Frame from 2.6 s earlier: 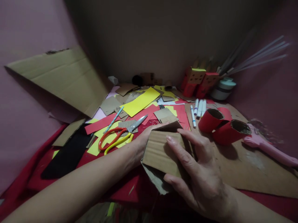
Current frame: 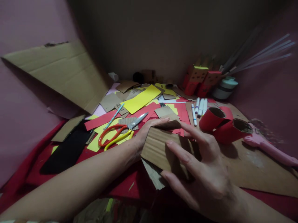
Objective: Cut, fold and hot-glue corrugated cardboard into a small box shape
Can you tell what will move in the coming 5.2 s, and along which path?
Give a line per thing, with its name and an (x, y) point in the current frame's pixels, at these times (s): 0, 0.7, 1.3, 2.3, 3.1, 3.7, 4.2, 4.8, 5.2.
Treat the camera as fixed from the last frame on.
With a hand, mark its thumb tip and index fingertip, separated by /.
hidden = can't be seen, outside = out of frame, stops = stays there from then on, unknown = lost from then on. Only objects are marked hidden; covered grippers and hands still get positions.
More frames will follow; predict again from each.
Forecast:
smooth folded brown cardboard strip: (164, 151) (163, 150) (161, 150) (167, 136) (170, 134) (169, 134) (168, 133) (167, 128) (165, 127)
folded cardboard strip with exposed corrugation: (157, 170) (157, 170) (154, 170) (162, 150) (164, 144) (163, 144) (162, 141) (160, 135) (159, 133)
right hand: (168, 168)/(170, 145) (169, 168)/(166, 145) (164, 169)/(164, 147) (171, 146)/(174, 127) (169, 144)/(171, 124) (170, 146)/(173, 119) (165, 143)/(173, 117) (163, 138)/(168, 114) (158, 138)/(166, 110)

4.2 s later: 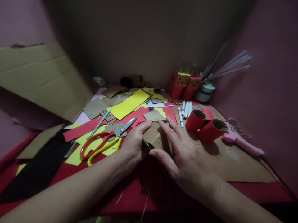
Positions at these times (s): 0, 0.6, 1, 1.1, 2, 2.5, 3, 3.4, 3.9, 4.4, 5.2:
smooth folded brown cardboard strip: (156, 138) (155, 133) (153, 132) (153, 132) (154, 128) (154, 128) (148, 118) (152, 115) (156, 119) (198, 128) (201, 144)
folded cardboard strip with exposed corrugation: (150, 146) (149, 141) (148, 138) (148, 137) hidden hidden hidden hidden hidden (196, 148) (201, 160)
left hand: (153, 122)/(158, 121) (152, 122)/(157, 119) (150, 120)/(157, 119) (151, 120)/(158, 119) (148, 111)/(156, 102) (149, 110)/(155, 105) (138, 105)/(147, 98) (134, 101)/(147, 97) (140, 105)/(151, 102) (187, 130)/(193, 126) (193, 149)/(193, 127)
right hand: (153, 148)/(160, 122) (151, 144)/(155, 119) (146, 143)/(153, 115) (147, 142)/(153, 115) (150, 120)/(150, 106) (148, 117)/(151, 103) (138, 109)/(144, 96) (159, 151)/(150, 106) (155, 131)/(157, 109) (198, 145)/(200, 123) (205, 163)/(207, 132)

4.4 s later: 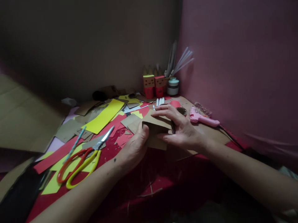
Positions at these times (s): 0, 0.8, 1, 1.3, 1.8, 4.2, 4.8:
smooth folded brown cardboard strip: (156, 121) (167, 133) (162, 127) (157, 120) (137, 121) (177, 126) (176, 132)
folded cardboard strip with exposed corrugation: (157, 138) (169, 146) (169, 141) (168, 139) (167, 137) (172, 148) (172, 153)
left hand: (147, 126)/(156, 120) (163, 139)/(160, 121) (154, 127)/(151, 119) unknown
right hand: (160, 135)/(153, 117) (173, 148)/(166, 121) (172, 150)/(166, 119) (171, 150)/(171, 112) (174, 150)/(172, 131) (180, 152)/(178, 154) (179, 154)/(175, 153)

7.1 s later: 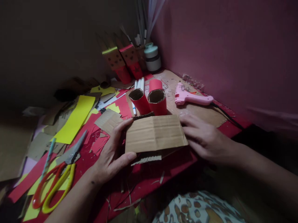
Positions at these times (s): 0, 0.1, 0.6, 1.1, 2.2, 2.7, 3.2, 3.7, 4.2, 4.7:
smooth folded brown cardboard strip: (155, 134) (155, 134) (150, 131) (145, 131) (145, 134) (146, 131) stops
left hand: (134, 152)/(132, 121) (134, 152)/(132, 121) (135, 150)/(132, 120) (139, 151)/(135, 120) (131, 149)/(131, 121) (132, 142)/(136, 117) (134, 142)/(140, 120) (135, 142)/(142, 118) (136, 142)/(142, 117) (134, 142)/(139, 119)
right hand: (184, 135)/(174, 137) (192, 125)/(181, 123) (169, 141)/(155, 118) (164, 143)/(147, 115) (162, 143)/(151, 119) (163, 141)/(152, 121) (162, 142)/(151, 122) (161, 141)/(152, 122) (159, 141)/(149, 111) (160, 141)/(149, 111)

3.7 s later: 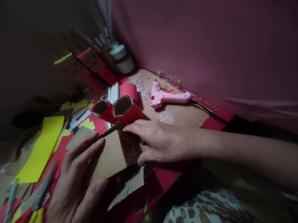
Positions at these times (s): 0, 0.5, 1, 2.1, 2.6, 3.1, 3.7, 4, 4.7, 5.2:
folded cardboard strip with exposed corrugation: (127, 175) (127, 175) (127, 175) (127, 175) (123, 170) (124, 170) (125, 170) hidden hidden hidden
left hand: (103, 172)/(106, 140) (104, 172)/(106, 140) (103, 173)/(103, 142) (124, 214)/(104, 142) (116, 177)/(105, 142) (116, 176)/(106, 143) (116, 173)/(105, 141) (118, 172)/(108, 141) (115, 173)/(108, 141) (116, 166)/(111, 138)
right hand: (137, 162)/(125, 139) (136, 162)/(120, 126) (136, 162)/(119, 126) (137, 162)/(113, 127) (145, 179)/(113, 124) (127, 185)/(112, 132) (125, 184)/(111, 127) (125, 184)/(105, 128) (128, 184)/(103, 139) (130, 178)/(105, 136)

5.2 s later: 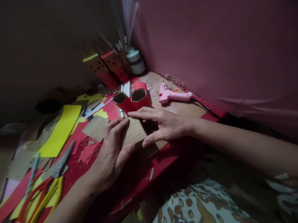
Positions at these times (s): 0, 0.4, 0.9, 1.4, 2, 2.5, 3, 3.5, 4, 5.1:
smooth folded brown cardboard strip: (135, 133) (136, 133) (135, 133) (134, 133) (132, 133) (129, 135) (128, 135) (110, 132) (93, 130) (98, 138)
folded cardboard strip with exposed corrugation: hidden hidden hidden (137, 146) (138, 145) (136, 147) (136, 147) (136, 141) (133, 140) (142, 146)
left hand: (130, 141)/(128, 119) (135, 145)/(128, 121) (136, 149)/(129, 123) (131, 148)/(127, 123) (126, 145)/(118, 122) (118, 148)/(106, 125) (118, 148)/(108, 126) unknown
right hand: (143, 147)/(125, 116) (145, 148)/(126, 116) (145, 148)/(126, 116) (147, 151)/(127, 108) (146, 148)/(129, 106) (148, 146)/(128, 107) (146, 154)/(127, 109) (148, 143)/(129, 110) (153, 147)/(136, 132) (175, 101)/(167, 90)

